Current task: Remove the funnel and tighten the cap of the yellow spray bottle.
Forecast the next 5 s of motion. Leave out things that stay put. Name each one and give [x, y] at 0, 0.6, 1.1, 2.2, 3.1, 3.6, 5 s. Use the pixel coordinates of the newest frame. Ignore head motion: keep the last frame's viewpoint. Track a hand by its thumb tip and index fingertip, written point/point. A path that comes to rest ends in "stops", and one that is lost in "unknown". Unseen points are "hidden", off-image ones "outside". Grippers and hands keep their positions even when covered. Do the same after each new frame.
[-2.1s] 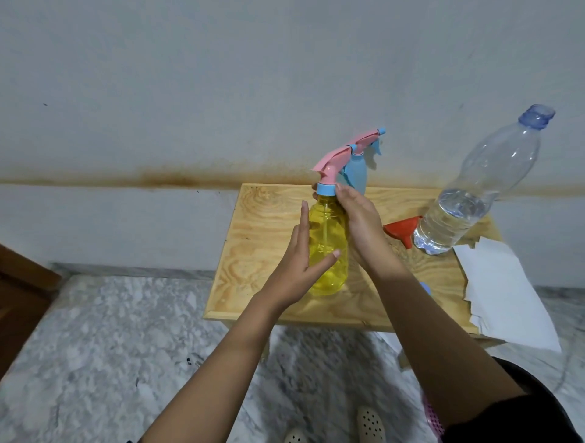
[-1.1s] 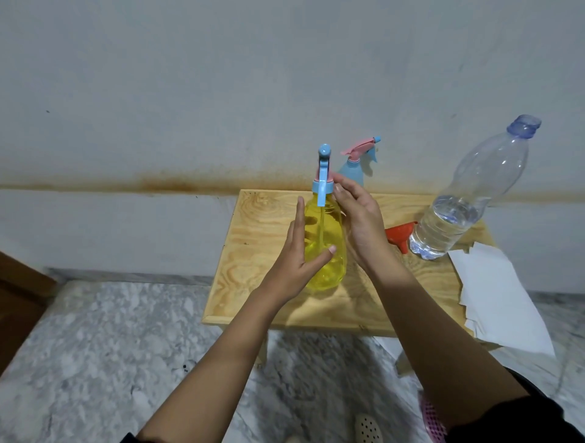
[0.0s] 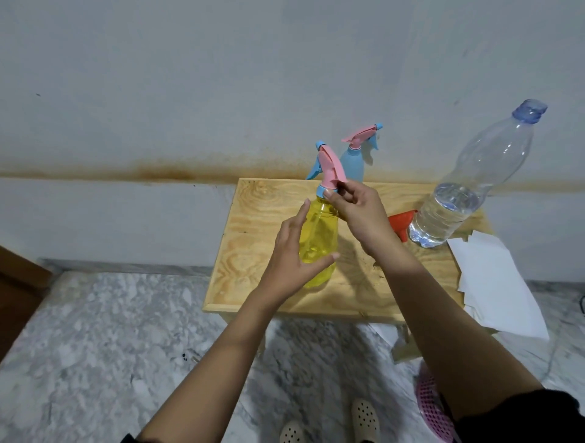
yellow spray bottle: [320, 233] [348, 245] [366, 285] [338, 319] [352, 297] [359, 251] [303, 169]
left hand: [338, 253]/[307, 196] [367, 263]/[334, 206] [320, 286]/[306, 291] [278, 313]/[270, 319] [314, 296]/[303, 300] [364, 273]/[338, 240] [306, 184]/[300, 164]
right hand: [324, 191]/[322, 182] [328, 177]/[338, 154] [348, 219]/[350, 219] [317, 262]/[309, 249] [336, 239]/[341, 239] [350, 190]/[355, 179] [304, 139]/[326, 132]

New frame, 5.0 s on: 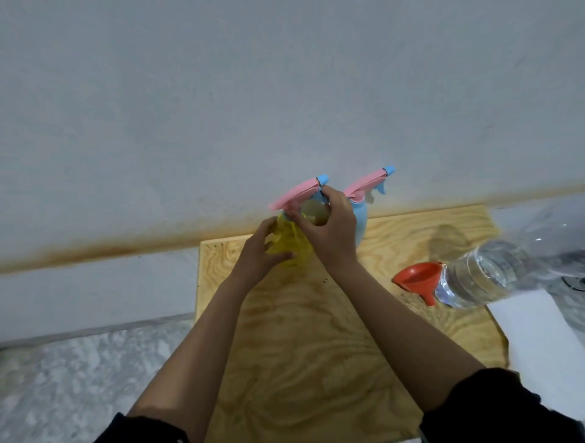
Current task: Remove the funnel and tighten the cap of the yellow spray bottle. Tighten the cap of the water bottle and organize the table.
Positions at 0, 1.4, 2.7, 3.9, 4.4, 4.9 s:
clear plastic water bottle: [516, 265] [516, 265] [537, 251] [522, 247] stops
blue bottle cap: [462, 368] [462, 368] outside outside outside outside
left hand: [296, 252]/[281, 220] [379, 285]/[363, 256] outside/[570, 190] [584, 260]/[552, 189] stops
right hand: [288, 205]/[316, 186] [405, 308]/[401, 287] outside outside outside outside

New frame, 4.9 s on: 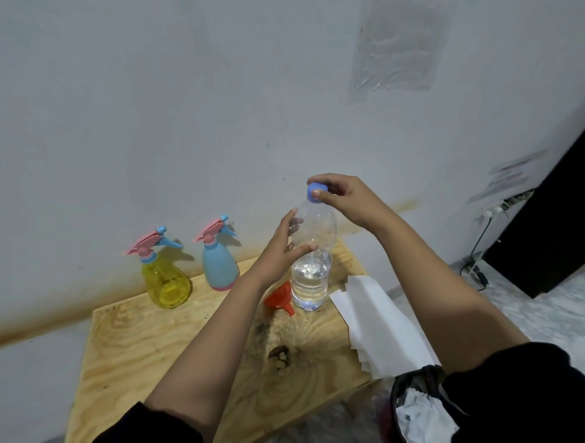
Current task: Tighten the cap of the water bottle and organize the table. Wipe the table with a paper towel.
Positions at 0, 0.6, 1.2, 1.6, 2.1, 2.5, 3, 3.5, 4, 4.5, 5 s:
clear plastic water bottle: [313, 249] [314, 249] [311, 242] [316, 243] [313, 239] [314, 223] [313, 195] stops
blue bottle cap: [317, 192] [320, 193] [317, 192] [321, 193] [317, 189] [315, 170] [316, 149] stops
red funnel: [280, 298] [280, 298] [280, 298] [281, 297] [276, 287] [270, 273] [270, 262] [273, 258] stops
left hand: [316, 244]/[297, 209] [319, 245]/[294, 210] [304, 269]/[290, 229] [281, 306]/[290, 278] [269, 286]/[278, 270] [263, 272]/[262, 260] [259, 260]/[258, 253] [281, 257]/[261, 247] [282, 261]/[262, 250] [280, 261]/[267, 251] [371, 306]/[373, 293]
right hand: [311, 193]/[309, 184] [304, 191]/[314, 194] [303, 231]/[331, 192] [299, 273]/[338, 228] [297, 265]/[337, 226] [301, 245]/[335, 210] [303, 214]/[332, 186] [303, 213]/[330, 187] [302, 219]/[321, 198] [344, 229]/[351, 218] [410, 317]/[413, 312]

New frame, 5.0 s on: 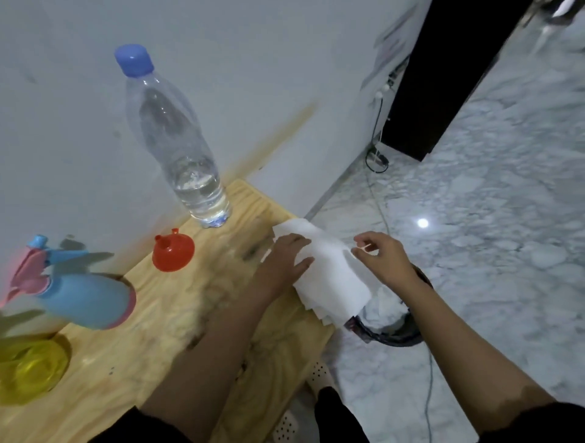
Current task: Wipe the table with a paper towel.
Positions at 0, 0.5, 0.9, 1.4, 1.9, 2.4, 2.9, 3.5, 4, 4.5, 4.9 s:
white paper towel: [327, 271] [330, 276] [332, 277] [336, 274] [340, 271] [338, 269] [336, 271] [339, 268] [335, 254] [312, 228] [231, 232]
left hand: [311, 255]/[307, 238] [334, 247]/[337, 237] [336, 247]/[333, 253] [329, 242]/[330, 244] [331, 245]/[334, 235] [347, 241]/[347, 237] [341, 253]/[355, 233] [346, 238]/[339, 238] [318, 218]/[319, 209] [283, 188]/[285, 184] [195, 204]/[199, 200]
right hand: [353, 249]/[353, 241] [355, 258]/[351, 263] [359, 258]/[355, 261] [364, 260]/[364, 260] [363, 249]/[360, 247] [372, 247]/[369, 247] [359, 257]/[367, 245] [365, 242]/[362, 237] [373, 222]/[371, 216] [359, 191]/[356, 190] [276, 184]/[269, 181]

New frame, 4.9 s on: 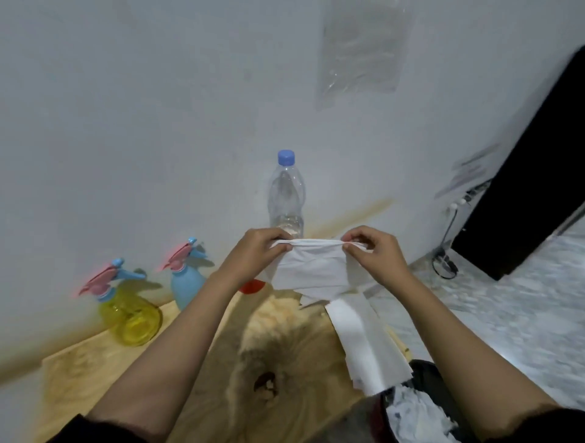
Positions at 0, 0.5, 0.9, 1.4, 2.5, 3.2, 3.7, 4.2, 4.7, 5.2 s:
white paper towel: [313, 267] [183, 338] [181, 418] [178, 402] [161, 419] [271, 354] [271, 357] [217, 418] [169, 380] [107, 397]
left hand: [292, 245]/[295, 243] [142, 355]/[147, 351] outside [137, 401]/[135, 392] outside outside outside outside outside outside
right hand: [348, 247]/[345, 243] [211, 308]/[205, 306] [208, 379]/[202, 381] [188, 345]/[181, 335] outside/[137, 405] [262, 368]/[269, 340] [257, 369]/[264, 337] outside/[196, 420] [151, 403]/[155, 372] [93, 416]/[98, 384]

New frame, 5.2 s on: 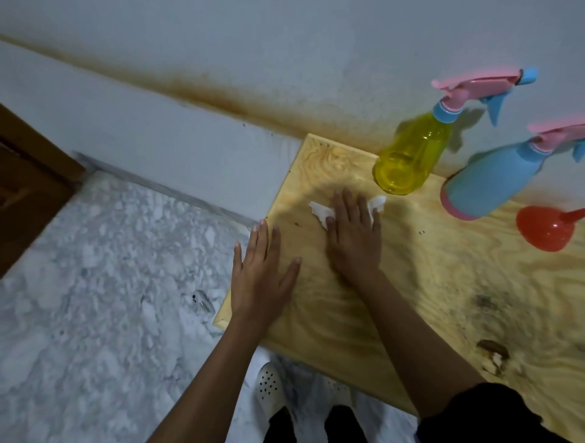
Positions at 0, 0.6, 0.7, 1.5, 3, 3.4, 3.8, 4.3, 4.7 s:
white paper towel: [346, 212] [341, 210] [347, 214] [335, 191] [499, 283] [424, 317] [350, 348] outside outside
left hand: [296, 257]/[274, 225] [292, 258]/[255, 231] [291, 256]/[255, 230] [291, 256]/[253, 230] [340, 295]/[313, 254] [301, 326]/[297, 278] [289, 342]/[282, 294] outside/[362, 420] outside
right hand: [331, 217]/[342, 194] [331, 210]/[360, 186] [332, 226]/[363, 207] [335, 200]/[347, 178] [504, 304]/[518, 279] [413, 339]/[440, 318] [353, 374]/[356, 350] outside outside

